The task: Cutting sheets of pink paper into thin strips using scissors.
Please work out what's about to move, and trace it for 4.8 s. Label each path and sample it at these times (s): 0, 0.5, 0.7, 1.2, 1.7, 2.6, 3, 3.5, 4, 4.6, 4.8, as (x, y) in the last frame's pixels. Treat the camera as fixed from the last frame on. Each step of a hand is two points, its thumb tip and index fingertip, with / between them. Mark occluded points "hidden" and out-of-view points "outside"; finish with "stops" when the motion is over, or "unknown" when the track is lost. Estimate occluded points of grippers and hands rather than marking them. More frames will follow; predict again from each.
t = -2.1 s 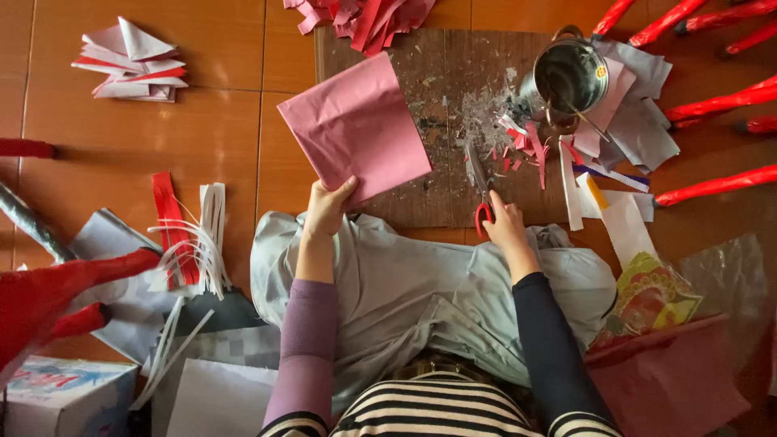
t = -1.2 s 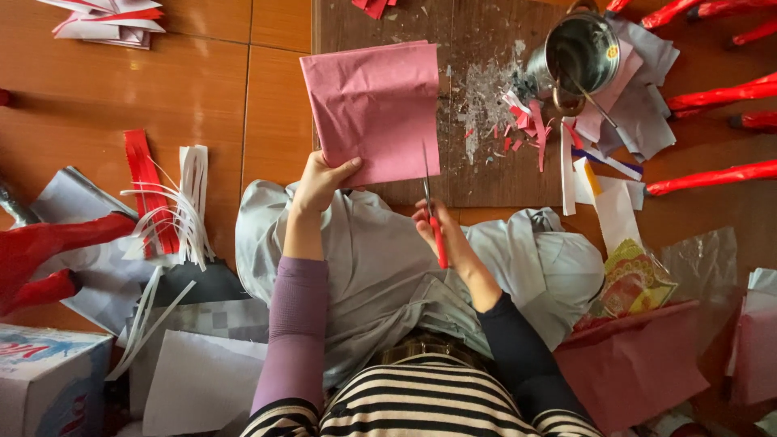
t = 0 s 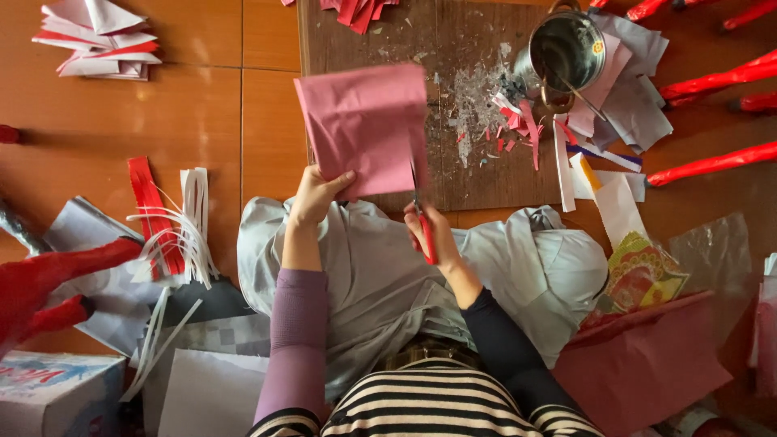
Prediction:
red-handled scissors: (420, 210) (414, 196) (419, 181) (413, 177) (410, 174) (405, 213) (405, 208) (404, 198) (406, 176) (401, 170) (399, 170)
folded pink paper sheets: (364, 131) (371, 140) (378, 153) (374, 153) (371, 157) (340, 124) (353, 131) (366, 146) (372, 153) (365, 157) (364, 158)
left hand: (351, 173)/(354, 174) (360, 175)/(362, 176) (363, 184)/(364, 185) (363, 181)/(363, 183) (362, 184)/(363, 188) (342, 163)/(346, 160) (352, 169)/(354, 164) (361, 180)/(364, 177) (367, 185)/(369, 184) stops
right hand: (406, 213)/(407, 216) (409, 197)/(401, 201) (414, 182)/(403, 193) (407, 173)/(403, 185) (400, 168)/(402, 184) (394, 223)/(391, 215) (393, 218)/(394, 219) (395, 201)/(388, 207) (402, 177)/(397, 191) (392, 165)/(391, 179) (389, 166)/(390, 181)

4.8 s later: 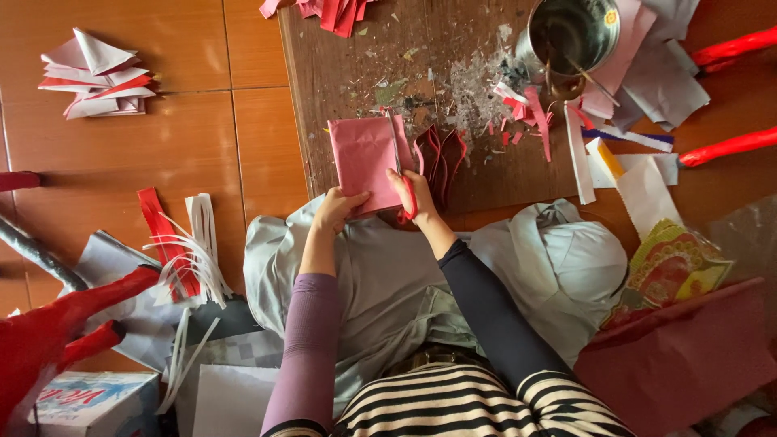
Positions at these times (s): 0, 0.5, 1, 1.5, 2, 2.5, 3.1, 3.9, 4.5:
red-handled scissors: (401, 174) (413, 206) (400, 221) (397, 227) (398, 212) (396, 185) (390, 176) (392, 218) (386, 224)
folded pink paper sheets: (365, 164) (319, 137) (349, 144) (351, 147) (363, 156) (367, 161) (361, 164) (331, 140) (339, 145)
left hand: (367, 191)/(370, 189) (339, 176)/(341, 170) (360, 180)/(363, 174) (361, 183)/(364, 178) (371, 188)/(374, 189) (373, 190)/(376, 189) (371, 191)/(372, 188) (354, 172)/(355, 165) (357, 175)/(361, 170)
right hand: (389, 171)/(392, 185) (407, 215)/(406, 216) (389, 236)/(394, 230) (385, 235)/(391, 239) (386, 216)/(388, 223) (387, 184)/(389, 200) (379, 173)/(384, 188) (395, 220)/(390, 224) (374, 233)/(384, 235)

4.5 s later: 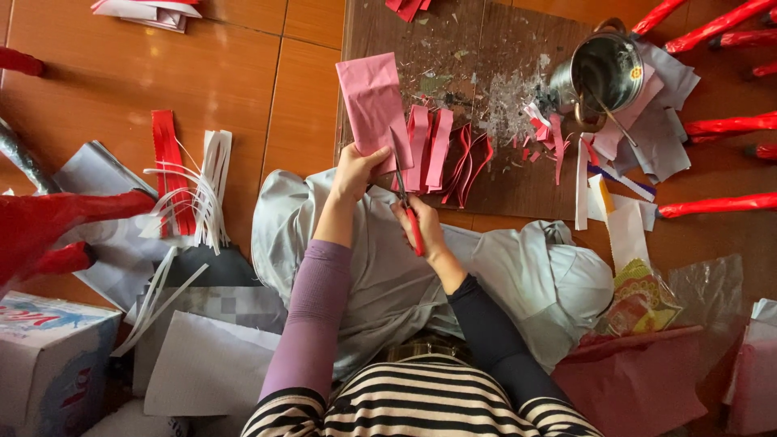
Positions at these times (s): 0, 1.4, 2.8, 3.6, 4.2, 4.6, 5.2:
red-handled scissors: (404, 199) (410, 172) (427, 203) (417, 192) (417, 182) (419, 166) (411, 151)
folded pink paper sheets: (375, 114) (390, 152) (380, 97) (403, 110) (408, 126) (409, 133) (394, 128)
left hand: (386, 147)/(388, 144) (393, 169)/(393, 168) (385, 134)/(381, 133) (402, 141)/(402, 138) (400, 140)/(402, 146) (405, 150)/(406, 157) (395, 147)/(398, 153)
right hand: (392, 205)/(399, 211) (403, 165)/(396, 176) (416, 215)/(415, 211) (408, 197)/(409, 205) (406, 186)/(406, 196) (409, 162)/(410, 179) (400, 146)/(406, 165)

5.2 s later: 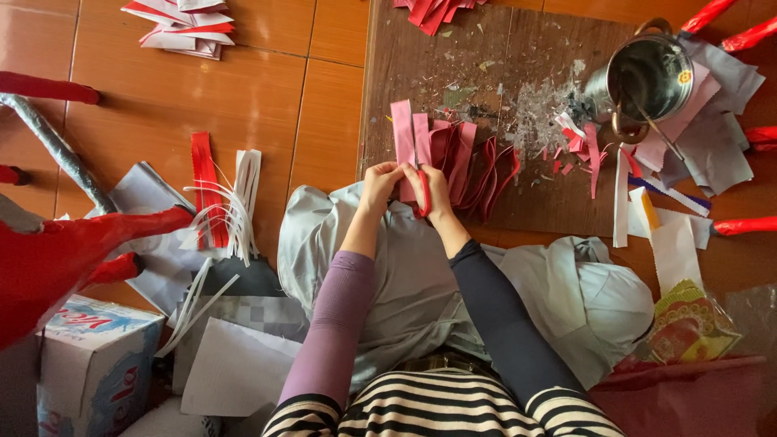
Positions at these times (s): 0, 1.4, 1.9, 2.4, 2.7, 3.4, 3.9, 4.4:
red-handled scissors: (418, 169) (416, 218) (412, 221) (412, 223) (414, 244) (429, 233) (511, 233) (564, 212)
folded pink paper sheets: (403, 146) (359, 132) (361, 135) (384, 155) (381, 185) (410, 190) (507, 205) (532, 212)
left hand: (404, 164)/(408, 169) (363, 140)/(373, 136) (363, 142)/(372, 134) (382, 150)/(391, 150) (359, 147)/(373, 150) (404, 152)/(412, 155) (521, 161)/(520, 167) (544, 179)/(551, 183)
right hand: (405, 164)/(413, 182) (403, 224)/(408, 213) (400, 225)/(408, 224) (397, 223)/(403, 225) (403, 246)/(407, 242) (416, 237)/(414, 233) (507, 226)/(503, 223) (579, 209)/(553, 199)

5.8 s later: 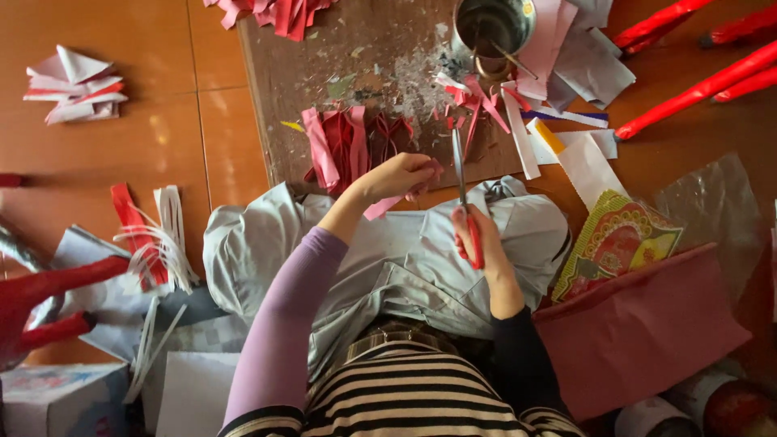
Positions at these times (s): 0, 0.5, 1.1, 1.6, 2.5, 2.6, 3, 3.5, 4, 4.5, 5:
red-handled scissors: (464, 204) (418, 226) (401, 235) (401, 231) (401, 228) (398, 227) (401, 227) (395, 226) (394, 227) (391, 227) (388, 224)
folded pink paper sheets: (403, 191) (371, 213) (356, 227) (360, 222) (363, 220) (364, 217) (361, 218) (359, 214) (361, 213) (365, 210) (368, 208)
left hand: (435, 172)/(439, 180) (395, 191)/(393, 204) (386, 214)/(381, 229) (389, 210)/(379, 225) (384, 214)/(382, 229) (386, 209)/(380, 225) (379, 215)/(377, 230) (376, 212)/(371, 229) (373, 214)/(368, 229) stops
right hand: (453, 215)/(453, 223) (404, 245)/(407, 226) (394, 248)/(395, 247) (393, 245)/(390, 235) (392, 247)/(389, 242) (389, 246)/(386, 234) (391, 245)/(389, 240) (388, 243)/(384, 236) (387, 243)/(384, 236) (382, 243)/(379, 236) (380, 241)/(379, 234)

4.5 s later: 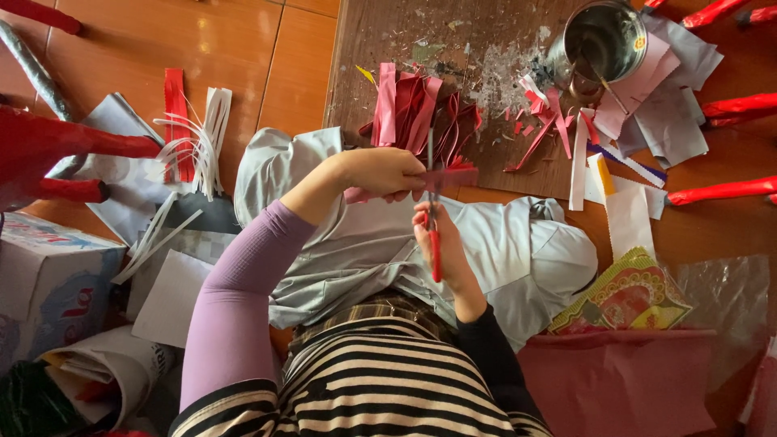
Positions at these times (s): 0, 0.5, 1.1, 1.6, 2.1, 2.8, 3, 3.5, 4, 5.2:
folded pink paper sheets: (418, 185) (421, 184) (425, 183) (429, 181) (428, 180) (431, 174) (432, 172) stops

